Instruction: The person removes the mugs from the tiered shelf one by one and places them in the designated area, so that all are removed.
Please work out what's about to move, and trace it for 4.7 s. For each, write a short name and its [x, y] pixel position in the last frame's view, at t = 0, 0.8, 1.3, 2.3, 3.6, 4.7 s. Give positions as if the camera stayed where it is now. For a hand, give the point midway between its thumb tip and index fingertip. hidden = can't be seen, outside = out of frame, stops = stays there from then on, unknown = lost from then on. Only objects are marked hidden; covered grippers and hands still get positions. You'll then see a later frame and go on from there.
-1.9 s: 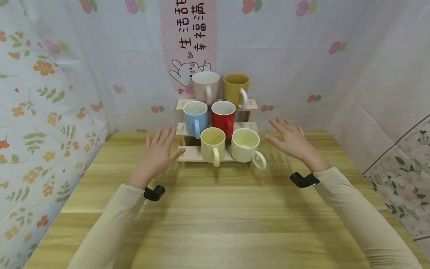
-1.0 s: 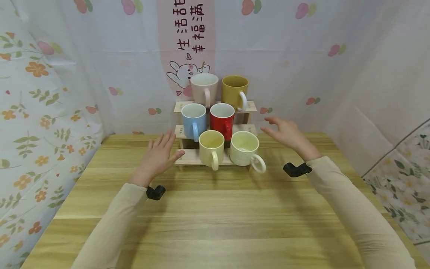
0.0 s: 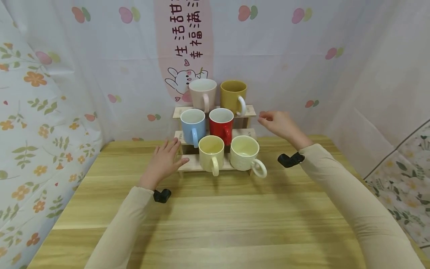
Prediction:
mustard mug with white handle: [233, 96] [233, 96] [233, 96] [233, 95] [254, 93] [270, 116]
right hand: [261, 118] [256, 111] [255, 104] [244, 104] [265, 101] [281, 124]

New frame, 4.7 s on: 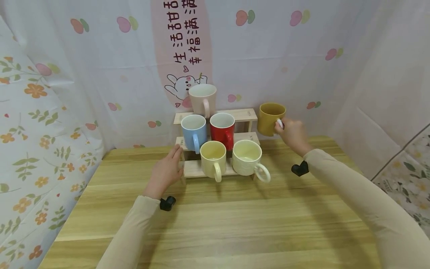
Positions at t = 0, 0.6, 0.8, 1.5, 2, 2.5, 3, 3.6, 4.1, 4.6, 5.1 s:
mustard mug with white handle: [271, 119] [265, 127] [261, 130] [259, 133] [260, 133] stops
right hand: [283, 127] [274, 135] [271, 138] [267, 141] [266, 143] [264, 145] [262, 148] [261, 150] [268, 144] [266, 129] [250, 121]

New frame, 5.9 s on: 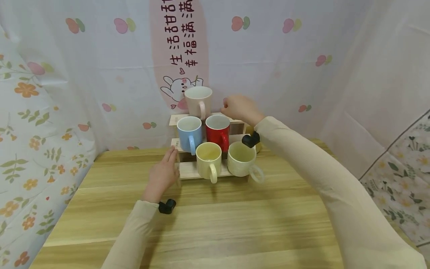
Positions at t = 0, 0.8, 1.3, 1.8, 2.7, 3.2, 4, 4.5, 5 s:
pale pink mug: [199, 102] [197, 101] [197, 101] [197, 101] [218, 88] [246, 89] [274, 106] [279, 116] [278, 122]
right hand: [227, 112] [205, 108] [201, 110] [204, 105] [226, 91] [253, 93] [283, 112] [288, 121] [286, 127]

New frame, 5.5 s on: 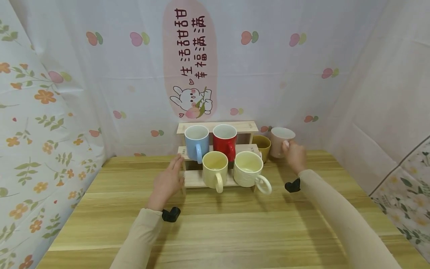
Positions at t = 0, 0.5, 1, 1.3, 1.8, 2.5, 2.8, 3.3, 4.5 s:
right hand: [290, 147] [288, 151] [288, 155] [287, 154] [287, 149] [282, 147] [273, 146] [255, 138] [234, 149]

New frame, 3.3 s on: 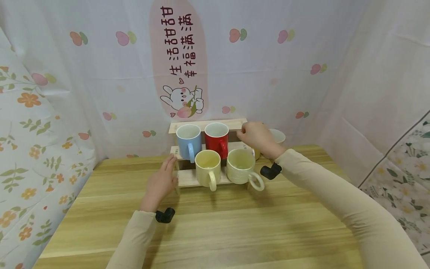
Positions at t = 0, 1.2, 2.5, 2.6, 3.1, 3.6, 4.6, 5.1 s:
red mug: [216, 138] [216, 139] [229, 124] [233, 122] [262, 119] [286, 119] [301, 134] [296, 144]
right hand: [246, 136] [226, 147] [240, 132] [244, 131] [271, 126] [295, 127] [310, 141] [306, 149]

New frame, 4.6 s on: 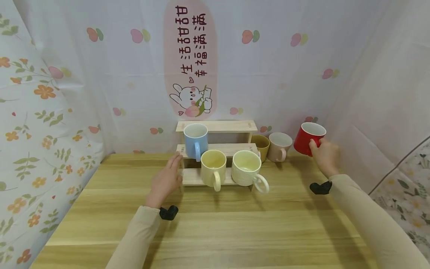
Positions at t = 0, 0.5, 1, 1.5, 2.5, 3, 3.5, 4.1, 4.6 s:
red mug: [309, 139] [303, 149] [300, 154] [300, 153] [300, 149] stops
right hand: [318, 146] [313, 155] [310, 159] [309, 159] [306, 158] [307, 157] [300, 157] [290, 149] [280, 145]

